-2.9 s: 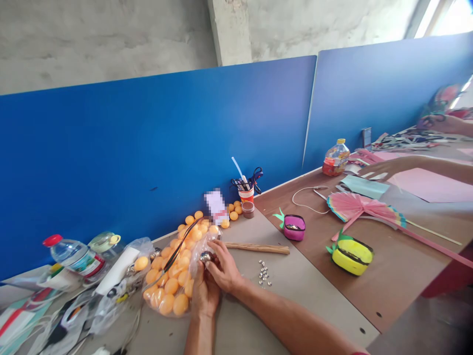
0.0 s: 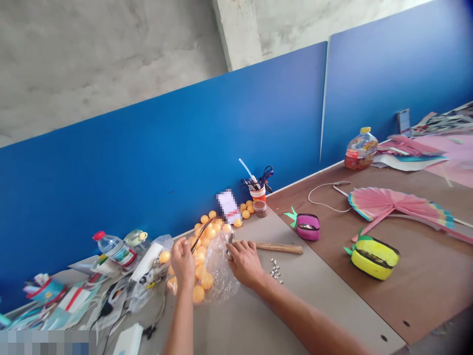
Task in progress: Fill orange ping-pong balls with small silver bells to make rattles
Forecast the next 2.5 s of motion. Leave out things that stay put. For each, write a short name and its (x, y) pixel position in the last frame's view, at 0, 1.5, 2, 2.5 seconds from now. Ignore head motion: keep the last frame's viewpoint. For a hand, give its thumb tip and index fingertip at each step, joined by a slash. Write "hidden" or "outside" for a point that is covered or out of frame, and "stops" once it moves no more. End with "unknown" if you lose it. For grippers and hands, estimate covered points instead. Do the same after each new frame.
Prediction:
large shiny silver ball: hidden (201, 247) (217, 270) (224, 274)
large shiny silver ball: hidden (240, 243) (242, 256) (240, 260)
left hand: (186, 240)/(185, 238) (194, 238)/(199, 239) (210, 255)/(214, 262) (222, 257)/(222, 266)
right hand: (232, 261)/(228, 251) (234, 243)/(234, 237) (235, 240)/(236, 248) (233, 239)/(235, 251)

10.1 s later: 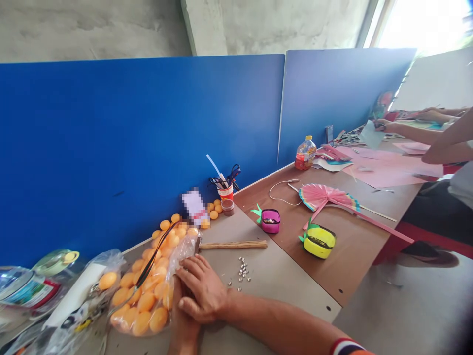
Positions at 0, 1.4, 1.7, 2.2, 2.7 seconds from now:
large shiny silver ball: hidden (184, 280) (187, 276) (194, 268) (197, 259)
large shiny silver ball: hidden (194, 295) (195, 282) (201, 272) (210, 265)
left hand: (192, 279)/(195, 260) (179, 274)/(190, 267) (182, 272)/(193, 257) (173, 273)/(188, 257) (138, 275)/(141, 268)
right hand: (179, 302)/(175, 272) (194, 275)/(187, 258) (188, 292)/(181, 272) (195, 279)/(188, 270) (207, 247)/(199, 248)

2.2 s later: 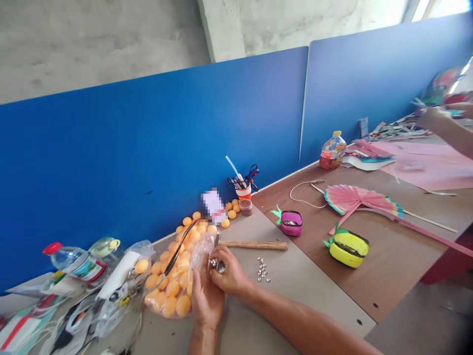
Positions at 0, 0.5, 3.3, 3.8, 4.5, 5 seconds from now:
large shiny silver ball: (220, 267) (229, 262) (213, 276) (213, 280) (211, 279) (217, 280)
left hand: (195, 266)/(208, 253) (166, 264)/(168, 258) (210, 263)/(213, 251) unknown
right hand: (215, 274)/(208, 264) (226, 245)/(218, 245) (209, 279)/(203, 266) (208, 283)/(203, 273) (217, 255)/(209, 252) (217, 255)/(210, 256)

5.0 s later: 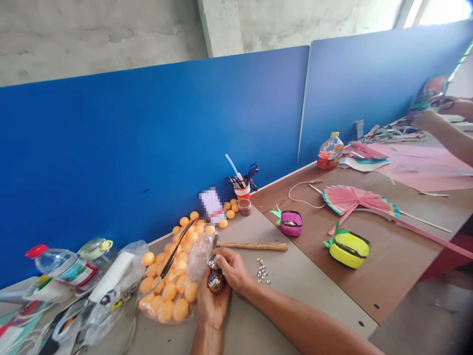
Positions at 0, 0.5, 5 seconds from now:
large shiny silver ball: (216, 282) (219, 283) (211, 273)
right hand: (216, 257)/(208, 257) (220, 261)/(208, 261) (206, 279)/(205, 272)

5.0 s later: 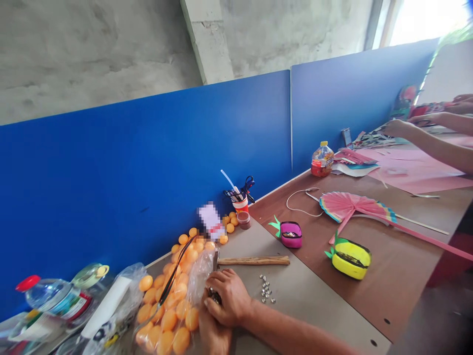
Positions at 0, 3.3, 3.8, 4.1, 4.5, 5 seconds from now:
large shiny silver ball: (213, 295) (216, 299) (212, 309) (210, 310) (207, 311) (213, 297)
right hand: (208, 302)/(206, 294) (209, 299)/(204, 294) (205, 319)/(199, 297) (200, 329)/(192, 306) (199, 327)/(197, 299) (207, 310)/(204, 285)

